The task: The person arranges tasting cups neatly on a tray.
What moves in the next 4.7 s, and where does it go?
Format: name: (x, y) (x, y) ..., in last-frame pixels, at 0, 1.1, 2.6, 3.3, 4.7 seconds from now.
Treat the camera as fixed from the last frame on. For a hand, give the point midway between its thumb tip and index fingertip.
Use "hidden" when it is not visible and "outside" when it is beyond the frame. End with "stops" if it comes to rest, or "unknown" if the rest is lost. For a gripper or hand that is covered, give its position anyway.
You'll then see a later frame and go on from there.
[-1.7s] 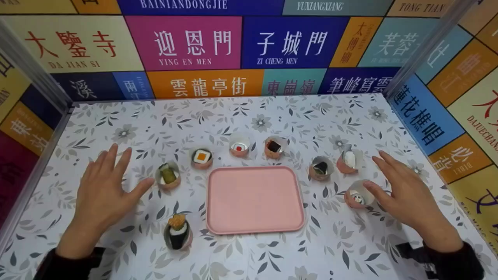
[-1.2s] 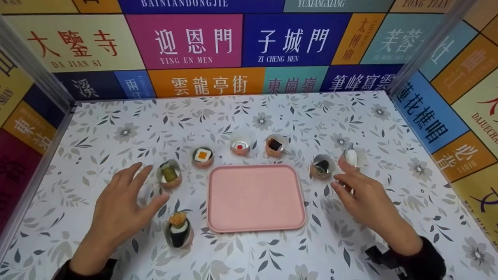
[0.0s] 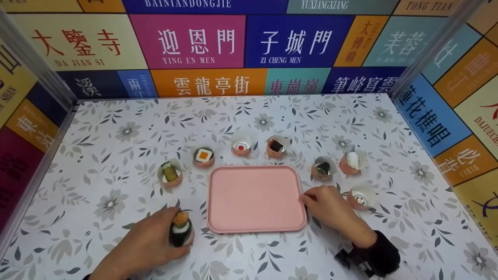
tasting cup with shrimp tempura rice ball: (181, 230) (188, 211) (248, 172) (270, 166) (289, 171)
left hand: (193, 226) (201, 210) (258, 167) (280, 168) (293, 168)

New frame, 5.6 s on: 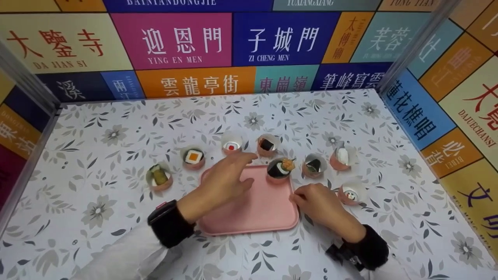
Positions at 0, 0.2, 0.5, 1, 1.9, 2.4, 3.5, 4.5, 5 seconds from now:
tasting cup with olive-green sushi: (160, 178) (160, 178) (160, 178) (160, 178) (159, 175) (160, 174) (168, 169) (210, 166) (236, 171)
left hand: (260, 165) (248, 165) (225, 169) (176, 164) (167, 169) (167, 171) (176, 167) (220, 164) (244, 165)

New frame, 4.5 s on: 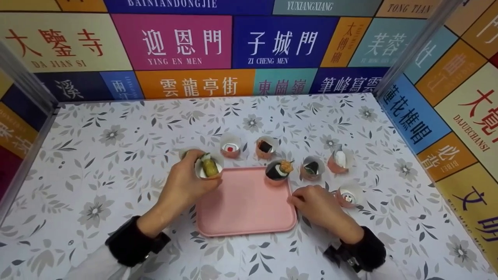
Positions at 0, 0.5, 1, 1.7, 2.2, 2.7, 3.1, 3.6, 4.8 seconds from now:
tasting cup with olive-green sushi: (209, 167) (235, 172) (246, 174) (248, 176) (254, 174) stops
left hand: (219, 165) (242, 167) (253, 173) (255, 178) (254, 176) (250, 170) (237, 162) (205, 149) (202, 155)

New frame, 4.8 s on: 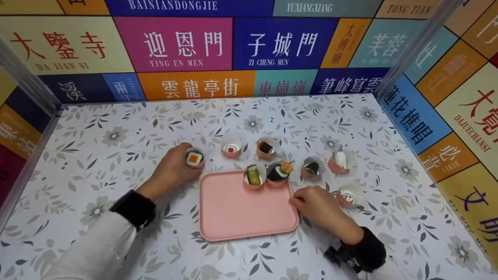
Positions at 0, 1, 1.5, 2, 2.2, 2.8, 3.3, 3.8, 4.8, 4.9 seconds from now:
tasting cup with orange-centered sushi roll: (194, 159) (195, 154) (217, 167) (230, 176) stops
left hand: (203, 156) (205, 151) (225, 167) (240, 169) (239, 175) (240, 177) (240, 176) (229, 168) (232, 134) (233, 135)

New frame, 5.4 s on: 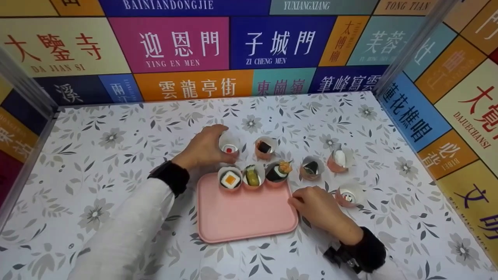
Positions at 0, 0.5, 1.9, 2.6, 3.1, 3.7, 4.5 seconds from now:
tasting cup with red-centered sushi roll: (229, 147) (230, 147) (197, 149) (202, 174) (206, 179) (208, 181) (208, 183)
left hand: (237, 141) (240, 145) (208, 146) (213, 171) (216, 178) (217, 176) (195, 195)

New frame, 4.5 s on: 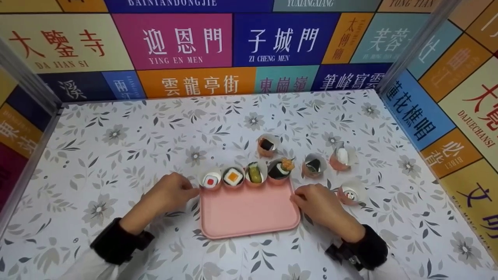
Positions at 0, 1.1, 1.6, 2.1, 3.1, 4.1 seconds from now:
tasting cup with white panda-face sushi: (351, 193) (351, 193) (351, 193) (353, 192) (351, 191) (333, 189)
right hand: (300, 197) (307, 187) (345, 179) (358, 184) (351, 184) (329, 180)

